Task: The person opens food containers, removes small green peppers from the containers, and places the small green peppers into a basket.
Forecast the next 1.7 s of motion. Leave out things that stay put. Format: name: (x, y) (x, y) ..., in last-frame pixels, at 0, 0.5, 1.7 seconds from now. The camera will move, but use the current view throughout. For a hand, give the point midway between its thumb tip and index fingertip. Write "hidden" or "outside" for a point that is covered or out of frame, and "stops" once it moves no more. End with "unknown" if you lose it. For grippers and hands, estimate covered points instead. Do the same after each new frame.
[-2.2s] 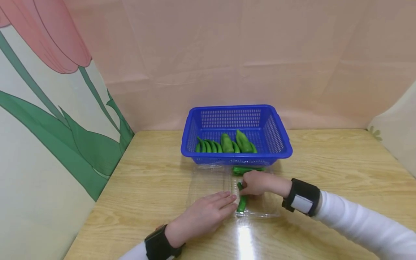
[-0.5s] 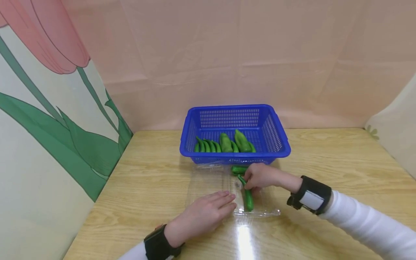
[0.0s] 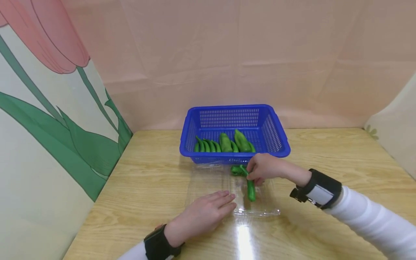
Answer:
small green pepper: (250, 183) (252, 168) (249, 137)
right hand: (258, 177) (260, 162) (257, 131)

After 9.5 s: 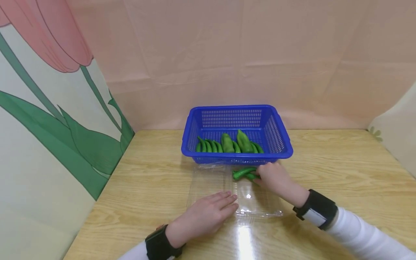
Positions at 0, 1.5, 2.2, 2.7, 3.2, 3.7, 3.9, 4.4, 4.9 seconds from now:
small green pepper: (252, 176) (255, 174) (257, 172) (258, 169) (260, 168) (262, 166) (262, 162) (262, 144) (262, 130)
small green pepper: (246, 171) (246, 173) (247, 175) (246, 173) (251, 180) stops
right hand: (268, 180) (271, 178) (274, 176) (274, 172) (278, 171) (280, 172) (281, 170) (280, 156) (277, 140)

